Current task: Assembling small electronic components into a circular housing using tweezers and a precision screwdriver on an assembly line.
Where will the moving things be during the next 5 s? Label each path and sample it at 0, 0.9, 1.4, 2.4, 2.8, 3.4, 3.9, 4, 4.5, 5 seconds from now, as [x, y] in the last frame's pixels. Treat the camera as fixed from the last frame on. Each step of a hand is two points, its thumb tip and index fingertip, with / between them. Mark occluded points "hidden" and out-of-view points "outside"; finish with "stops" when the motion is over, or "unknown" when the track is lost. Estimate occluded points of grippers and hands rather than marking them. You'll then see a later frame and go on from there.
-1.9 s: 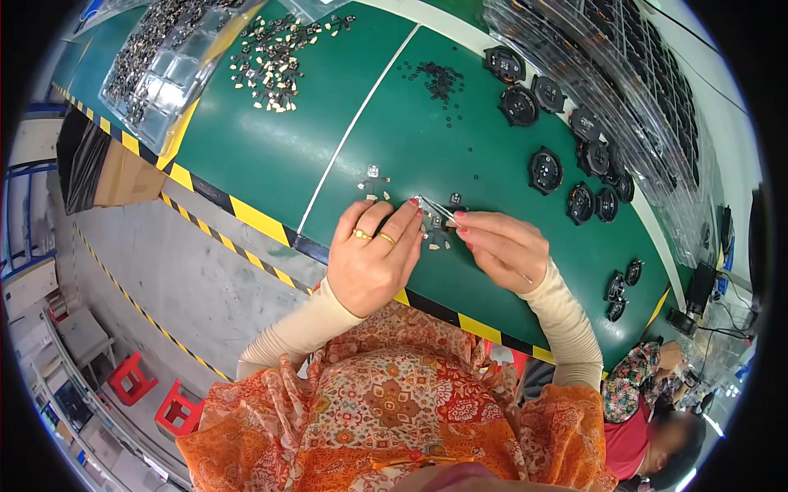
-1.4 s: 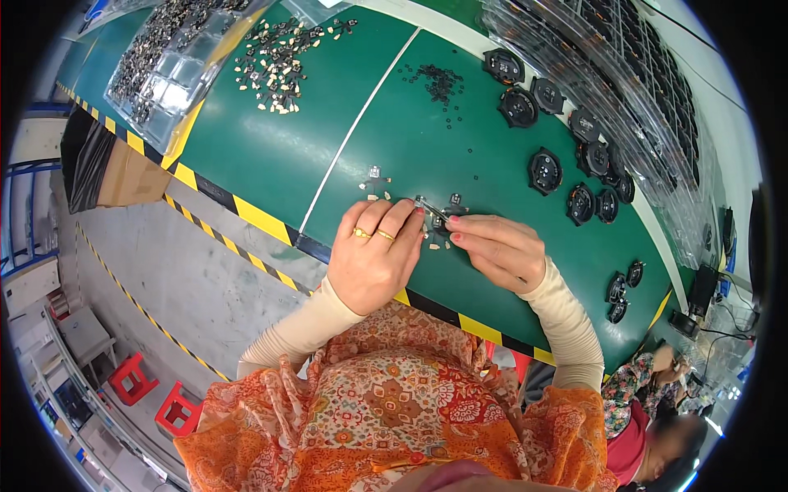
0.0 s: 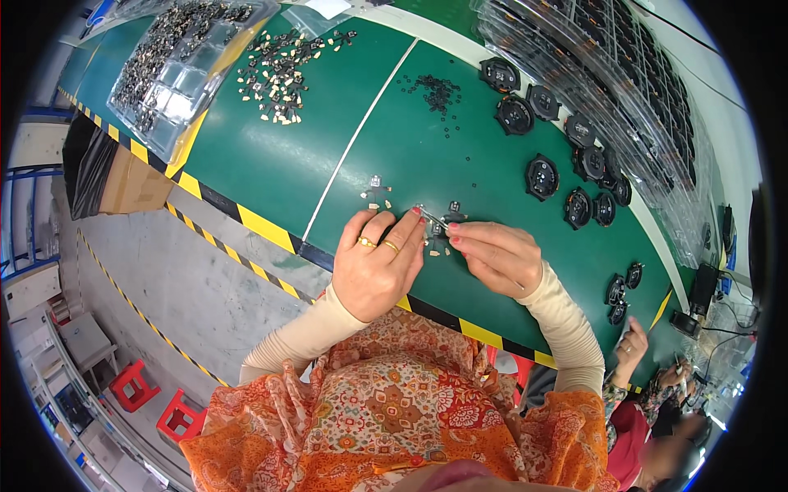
black metal tweezers: [443, 224] [452, 225] [515, 227] [416, 211] [418, 214] [424, 210] [460, 211] [484, 219] [481, 239] [572, 216]
small black flex circuit: [376, 191] [376, 191] [376, 191] [394, 200] stops
left hand: [410, 243]/[419, 222] [408, 243]/[419, 222] [380, 226]/[386, 202] [384, 229]/[392, 209] [385, 229]/[395, 211] [382, 230]/[393, 211] [377, 222]/[390, 205] [372, 223]/[376, 206] [436, 240]/[451, 219] [487, 203]/[515, 181]
right hand: [469, 252]/[458, 240] [473, 249]/[462, 237] [515, 226]/[507, 210] [440, 251]/[421, 234] [445, 246]/[431, 226] [448, 239]/[434, 226] [465, 223]/[453, 210] [483, 227]/[476, 214] [494, 268]/[483, 253] [571, 222]/[567, 211]

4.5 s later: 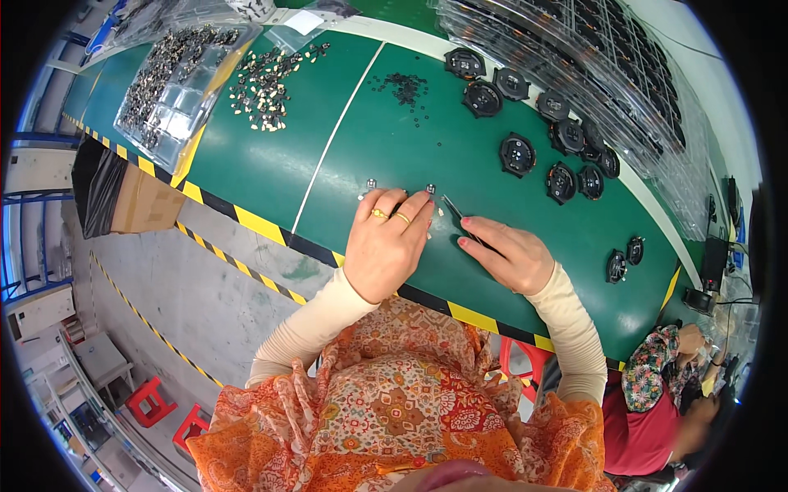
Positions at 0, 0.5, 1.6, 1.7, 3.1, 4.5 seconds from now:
black metal tweezers: [465, 223] [553, 189] [507, 212] [535, 227] hidden [527, 286]
small black flex circuit: [431, 196] hidden [484, 179] [510, 185] hidden [486, 257]
round black watch housing: [517, 155] [517, 155] [517, 155] [479, 250] [473, 263] [479, 262]
left hand: [420, 227]/[432, 204] [464, 184]/[488, 159] [417, 262]/[438, 243] [432, 283]/[457, 263] [454, 289]/[460, 277] [455, 287]/[464, 277]
right hand: [483, 251]/[468, 236] [554, 196]/[547, 184] [510, 245]/[500, 232] [531, 244]/[520, 231] unknown

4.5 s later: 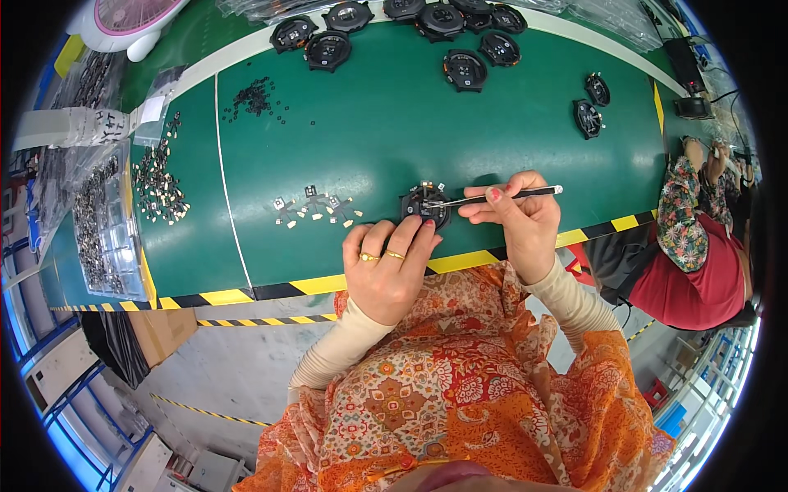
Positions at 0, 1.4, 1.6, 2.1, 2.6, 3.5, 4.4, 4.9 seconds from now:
black metal tweezers: [497, 197] [621, 59] [592, 45] [456, 150] [427, 232] [502, 155] [519, 188] [505, 193]
small black flex circuit: [341, 209] [341, 209] [341, 209] [341, 209] [347, 203] [441, 127] [456, 184] [438, 204]
round black watch housing: [425, 207] [601, 66] stops
round black watch housing: [464, 70] [464, 70] [464, 70] [445, 171] [445, 182] [441, 184] [435, 210] [433, 214]
round black watch housing: [500, 49] [500, 49] [500, 49] [440, 108] [425, 101] stops
left hand: [429, 241]/[427, 227] [427, 245]/[433, 228] [421, 247]/[429, 230] [449, 230]/[444, 184] [364, 234]/[355, 213] [448, 229]/[451, 196] [437, 250]/[440, 222] [435, 247]/[433, 232]
right hand: [493, 188]/[501, 188] [601, 67]/[611, 68] [567, 42]/[577, 34] [452, 143]/[433, 115] [433, 280]/[406, 243] [509, 165]/[500, 154] [519, 185]/[519, 173] [497, 189]/[512, 185]

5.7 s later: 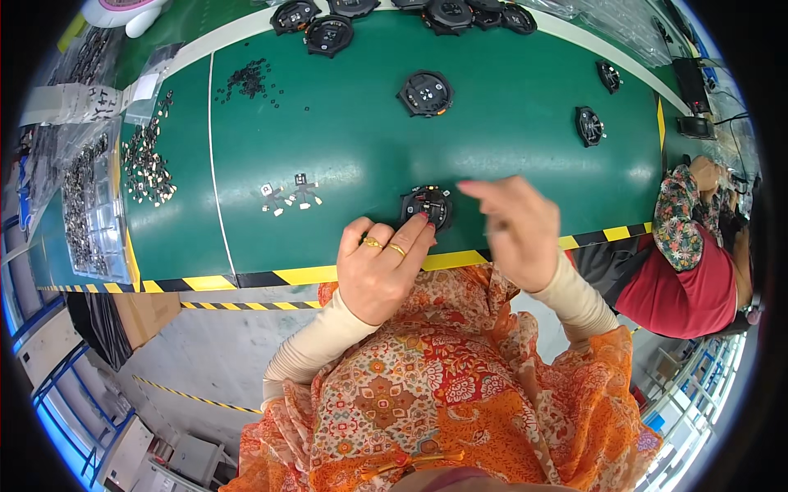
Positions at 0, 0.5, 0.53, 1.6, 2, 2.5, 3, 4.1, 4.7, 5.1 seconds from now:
black metal tweezers: hidden hidden hidden [464, 147] [523, 145] [355, 197] [470, 138] [489, 201] [491, 186] [487, 186]
small black flex circuit: [303, 189] [303, 189] [303, 189] [303, 189] [303, 189] [305, 190] [405, 106] [417, 202] stops
round black watch housing: [426, 208] [595, 179] [608, 173] [617, 137] stops
round black watch housing: [426, 95] [426, 95] [426, 95] [426, 95] [389, 124] [416, 172] [421, 180] [413, 211] stops
round black watch housing: [517, 18] [517, 18] [517, 18] [443, 90] [441, 96] stops
left hand: [418, 243]/[424, 228] [419, 246]/[427, 228] [419, 246]/[427, 227] [426, 200]/[426, 162] [412, 191]/[401, 148] [327, 217]/[321, 195] [391, 224]/[405, 190] [402, 248]/[409, 232] [398, 255]/[409, 230] [398, 256]/[409, 231]
right hand: [497, 213]/[463, 187] [599, 202]/[598, 186] [606, 194]/[606, 180] [463, 141]/[443, 110] [480, 120]/[464, 104] [402, 225]/[364, 218] [486, 145]/[473, 133] [496, 196]/[507, 190] [496, 175]/[507, 172] [487, 178]/[501, 172]

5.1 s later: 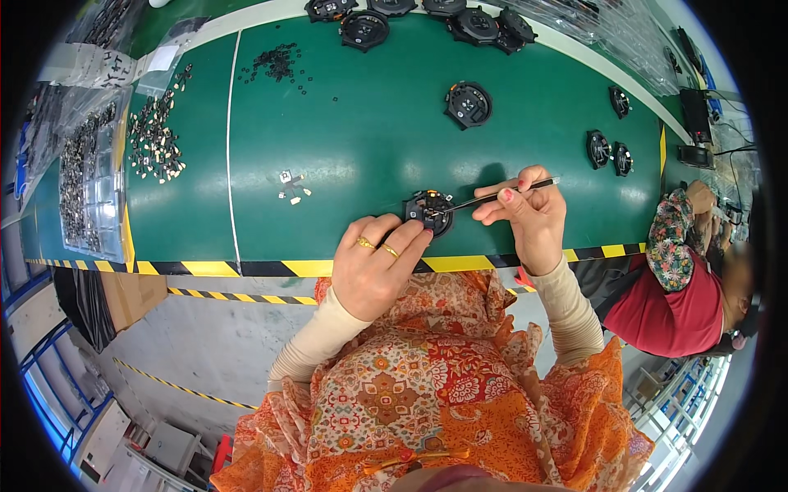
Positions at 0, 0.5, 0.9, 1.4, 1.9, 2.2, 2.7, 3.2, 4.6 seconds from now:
black metal tweezers: [500, 194] [505, 194] [454, 254] [449, 254] [506, 237] [494, 225] [512, 222] [447, 257] [478, 129]
round black watch housing: [428, 213] [428, 212] [430, 211] [429, 212] [429, 212] [427, 210] [428, 212] [427, 212] [578, 146]
right hand: [501, 186]/[515, 182] [507, 184]/[511, 176] [467, 242]/[438, 217] [462, 244]/[434, 216] [532, 231]/[497, 232] [508, 222]/[490, 214] [527, 212]/[509, 193] [449, 244]/[432, 215] [480, 134]/[476, 106]

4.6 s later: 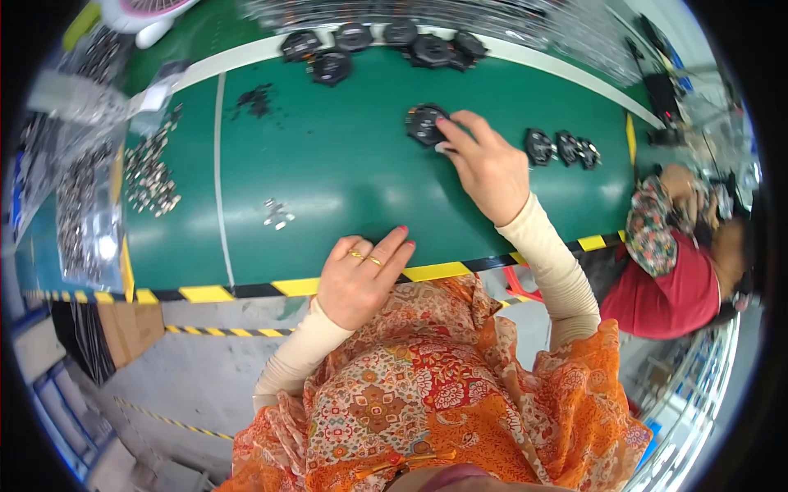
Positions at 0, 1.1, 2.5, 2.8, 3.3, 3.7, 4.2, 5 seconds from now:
black metal tweezers: [446, 146] [426, 163] [427, 220] [411, 242] [415, 198] [407, 208] [357, 223] [336, 196]
small black flex circuit: [277, 213] [375, 143] [377, 207] [391, 199] hidden hidden hidden hidden
small black flex circuit: hidden hidden hidden hidden hidden hidden [292, 207] [308, 195]
round black watch housing: [427, 124] [347, 180] [365, 216] [384, 206] [502, 132] stops
left hand: [386, 266]/[404, 243] [384, 214]/[370, 179] [357, 263]/[366, 237] [358, 265]/[372, 234] [334, 252]/[345, 232] [206, 202]/[188, 186] [302, 241]/[296, 219] [266, 238]/[261, 212]
right hand: [449, 151]/[441, 125] [444, 175]/[434, 166] [424, 199]/[400, 179] [428, 229]/[396, 205] [432, 181]/[402, 155] [404, 189]/[381, 177] [381, 270]/[359, 236] [385, 227]/[358, 219]

